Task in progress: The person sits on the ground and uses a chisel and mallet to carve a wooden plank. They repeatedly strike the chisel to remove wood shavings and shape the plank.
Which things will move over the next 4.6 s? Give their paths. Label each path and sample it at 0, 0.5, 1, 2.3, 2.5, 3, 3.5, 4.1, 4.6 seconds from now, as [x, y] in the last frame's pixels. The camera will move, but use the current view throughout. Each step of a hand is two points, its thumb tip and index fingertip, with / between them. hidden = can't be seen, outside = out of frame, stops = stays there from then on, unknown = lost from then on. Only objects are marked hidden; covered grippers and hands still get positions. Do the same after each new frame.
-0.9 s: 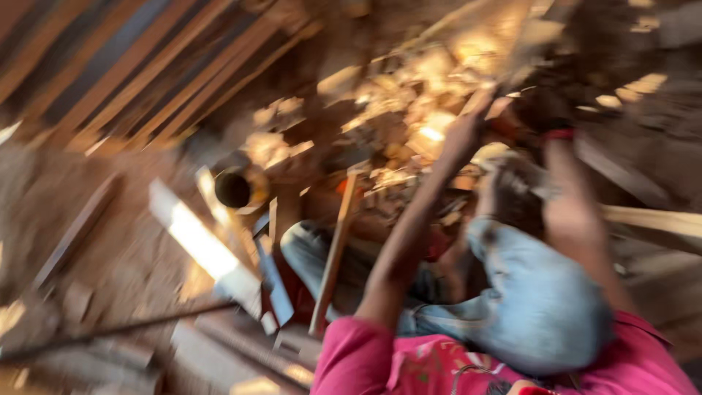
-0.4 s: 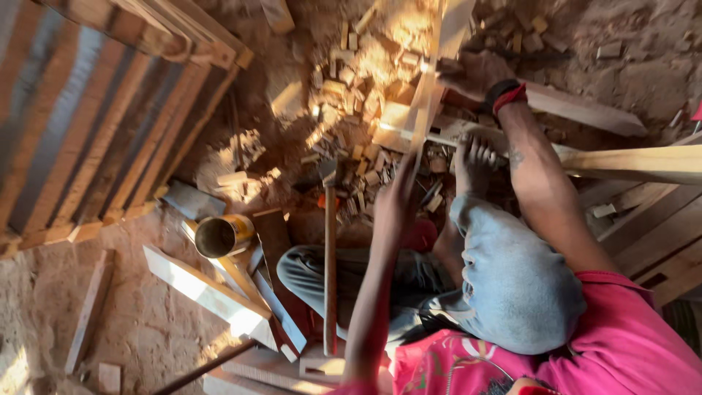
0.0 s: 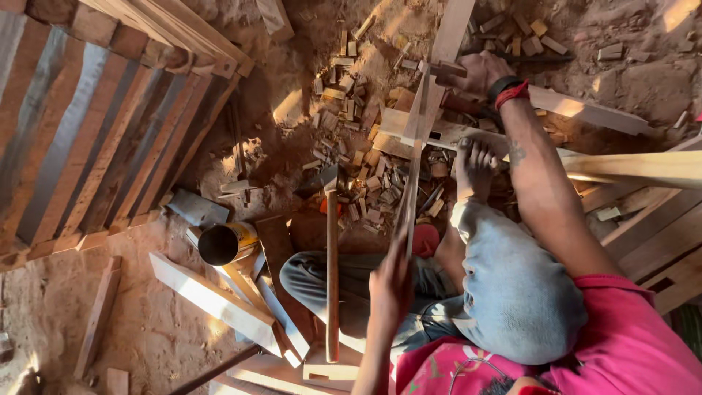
hand saw: [417, 154] [430, 55] [443, 31] [436, 39] [419, 139] [432, 64] [437, 40] [433, 58] [421, 109]
left hand: [409, 253]/[410, 228] [421, 150]/[416, 125] [423, 126]/[419, 94] [418, 129]/[420, 97] [405, 215]/[405, 184] [415, 159]/[415, 125] [418, 138]/[420, 105] [416, 140]/[419, 114] [405, 180]/[409, 147]
right hand: [435, 81]/[460, 76] [435, 73]/[456, 72] [428, 71]/[452, 66] [435, 83]/[454, 68] [431, 82]/[461, 79] [435, 83]/[458, 70] [434, 92]/[451, 68] [435, 86]/[453, 62] [426, 86]/[459, 73]

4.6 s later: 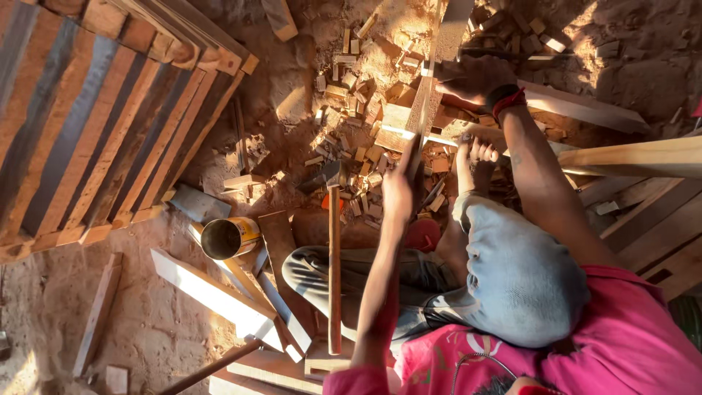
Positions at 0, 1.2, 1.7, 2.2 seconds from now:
hand saw: [424, 97] [347, 48] stops
light wooden plank with mortise slot: [443, 53] [443, 53] [400, 39] [399, 31]
wooden plank with tapered end: [542, 99] [536, 103] [503, 59] [493, 26]
left hand: [406, 174]/[411, 142] [363, 124]/[354, 99] [357, 81]/[346, 68] [350, 186]/[337, 166]
right hand: [427, 82]/[459, 70] [425, 76]/[451, 43] [490, 69]/[519, 49] outside

